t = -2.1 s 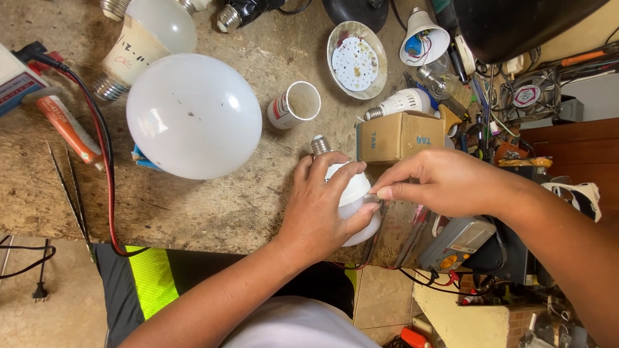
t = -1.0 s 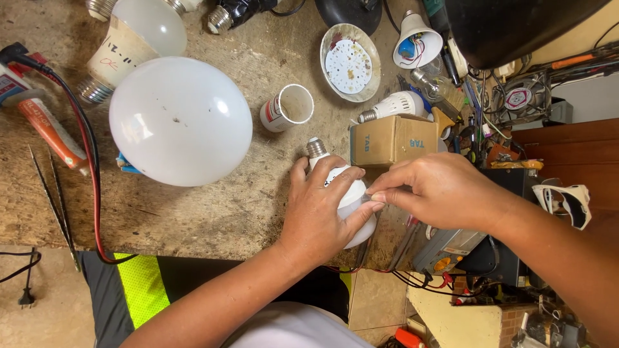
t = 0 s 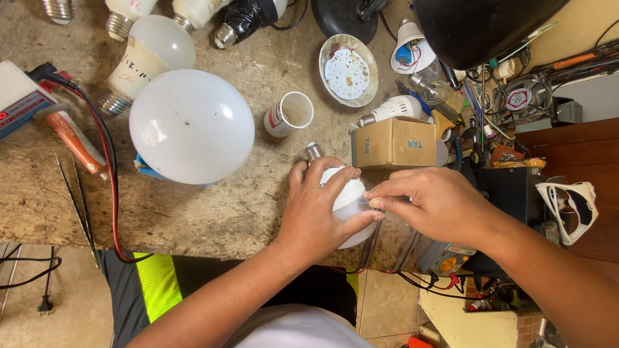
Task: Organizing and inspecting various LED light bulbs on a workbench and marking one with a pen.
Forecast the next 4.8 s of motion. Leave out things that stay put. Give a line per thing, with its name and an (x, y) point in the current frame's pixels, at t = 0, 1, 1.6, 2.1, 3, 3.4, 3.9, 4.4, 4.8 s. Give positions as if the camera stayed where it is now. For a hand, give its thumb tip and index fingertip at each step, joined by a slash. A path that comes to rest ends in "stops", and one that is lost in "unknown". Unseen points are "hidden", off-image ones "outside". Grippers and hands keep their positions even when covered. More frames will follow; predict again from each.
white cylindrical LED bulb with handwriting: (346, 200) (321, 188) (338, 183) (334, 187) (329, 181) stops
white pen with blue end: hidden (446, 200) (446, 200) (446, 200) (388, 189) (384, 192) (384, 196) (384, 203) (383, 206)
small flat metal blade: (365, 200) (408, 215) (405, 226) stops
left hand: (378, 217)/(357, 174) (328, 227)/(288, 167) (344, 215)/(313, 155) (334, 229)/(317, 156) (317, 219)/(326, 164) (314, 216)/(327, 164) (314, 216)/(328, 165) (318, 218)/(326, 165) (318, 217)/(324, 161)
right hand: (377, 195)/(366, 197) (403, 221)/(403, 204) (405, 210)/(401, 204) (421, 260)/(426, 229) (372, 198)/(366, 190) (355, 195)/(358, 187) (354, 196)/(357, 189) (355, 197)/(356, 193) (356, 195)/(357, 195)

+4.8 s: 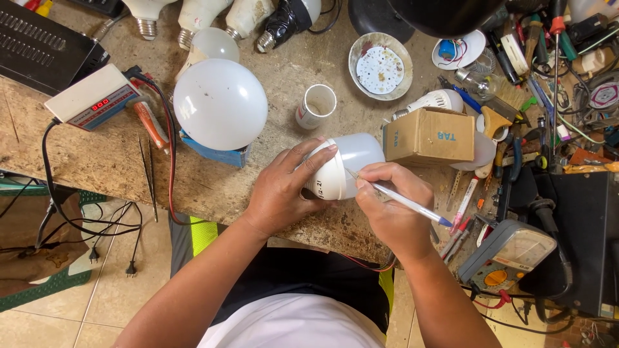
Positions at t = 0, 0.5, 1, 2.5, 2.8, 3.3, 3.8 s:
white pen with blue end: (401, 199) (393, 207) (387, 214) (389, 218) (387, 223) (389, 208) (396, 205)
left hand: (334, 204)/(336, 147) (334, 203)/(334, 143) (331, 202)/(332, 144) (303, 150)/(297, 168) (303, 149)/(297, 167) stops
right hand: (363, 180)/(364, 179) (362, 182)/(359, 181) (362, 186)/(357, 185) (363, 188)/(360, 192) (361, 193)/(358, 196) (360, 188)/(356, 185) (363, 188)/(361, 184)

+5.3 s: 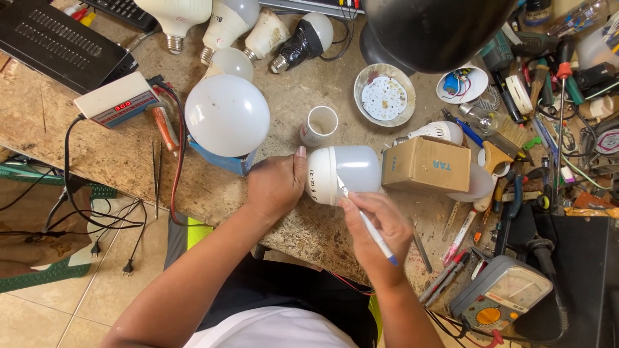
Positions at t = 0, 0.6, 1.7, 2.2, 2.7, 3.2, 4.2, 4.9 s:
white cylindrical LED bulb with handwriting: (339, 174) (340, 179) (338, 188) (340, 187) (344, 186) (341, 187) stops
white pen with blue end: (368, 222) (395, 192) (395, 212) (395, 212) hidden hidden hidden hidden
small flat metal blade: (422, 249) (422, 249) (485, 228) (418, 216) (345, 203) (336, 202) (334, 209) (332, 200)
left hand: (302, 154)/(294, 180) (306, 158)/(295, 182) (315, 155)/(305, 173) (305, 158)/(295, 176) (338, 233)/(354, 164) (322, 226)/(350, 155) (316, 222)/(345, 149) (314, 223)/(346, 153)
right hand: (349, 206)/(347, 203) (362, 194)/(358, 186) (471, 238)/(473, 228) (474, 226)/(477, 206) (360, 210)/(351, 207) (352, 218)/(343, 207) (352, 220)/(344, 206) (352, 207)/(340, 200)

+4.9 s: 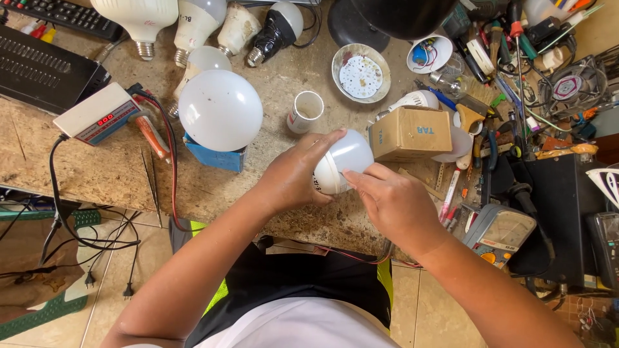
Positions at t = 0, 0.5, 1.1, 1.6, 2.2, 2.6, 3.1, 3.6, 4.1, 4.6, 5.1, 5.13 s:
left hand: (323, 203)/(343, 131) (323, 202)/(341, 130) (324, 198)/(340, 128) (324, 199)/(339, 128) (324, 200)/(339, 128) (323, 199)/(340, 127) (323, 199)/(341, 129) (324, 197)/(342, 128) (327, 198)/(343, 127) (318, 195)/(341, 129) stops
right hand: (357, 181)/(344, 177) (353, 188)/(344, 180) (357, 186)/(351, 184) (356, 182)/(347, 178) (353, 178)/(345, 173) (356, 176)/(346, 174) (357, 176)/(343, 171) (360, 180)/(343, 174) (350, 179)/(343, 173) (345, 159)/(344, 154) stops

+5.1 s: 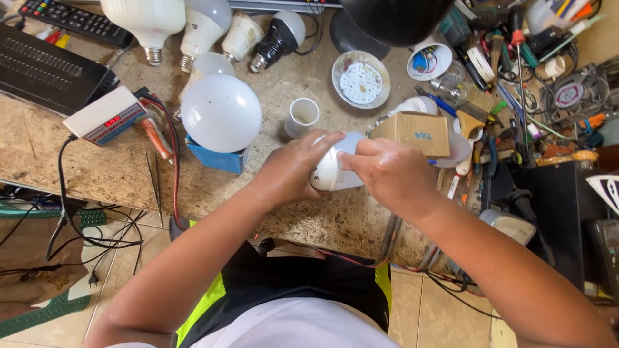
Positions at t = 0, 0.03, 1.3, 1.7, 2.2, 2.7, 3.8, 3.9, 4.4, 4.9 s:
white cylindrical LED bulb with handwriting: (338, 162) (337, 162) (343, 167) (345, 159) (344, 160) (347, 160) stops
small flat metal blade: hidden hidden (410, 178) (363, 173) (352, 167) stops
left hand: (316, 195)/(344, 133) (317, 195)/(344, 133) (344, 199)/(328, 138) (343, 194)/(334, 133) (347, 191)/(338, 134) (352, 190)/(340, 134) (356, 188)/(339, 132) (356, 190)/(340, 135) stops
right hand: (344, 163)/(342, 160) (344, 161)/(341, 159) (414, 178)/(415, 176) (373, 180)/(365, 172) (358, 174)/(354, 169) (364, 178)/(359, 169) (359, 175)/(358, 165) stops

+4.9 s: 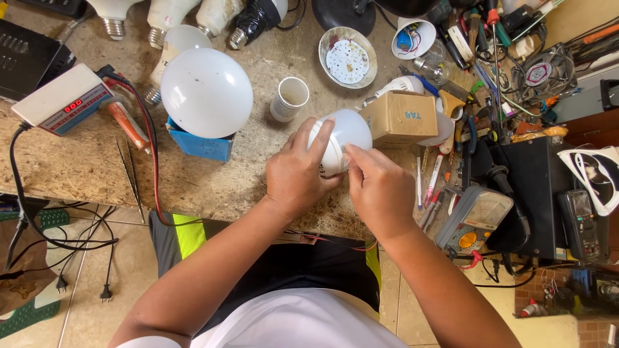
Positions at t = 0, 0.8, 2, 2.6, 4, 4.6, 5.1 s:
small flat metal blade: (345, 152) (338, 139) (374, 152) (351, 141) hidden hidden hidden
left hand: (343, 174)/(332, 119) (331, 174)/(331, 113) (335, 174)/(339, 112) (333, 179)/(340, 118) (334, 178)/(340, 115) (331, 182)/(342, 117) (328, 184)/(344, 117)
right hand: (352, 156)/(347, 147) (341, 151)/(338, 146) (367, 155)/(359, 147) (359, 144)/(350, 141) (348, 141)/(343, 141) (347, 139)/(345, 137) (350, 136)/(347, 138)

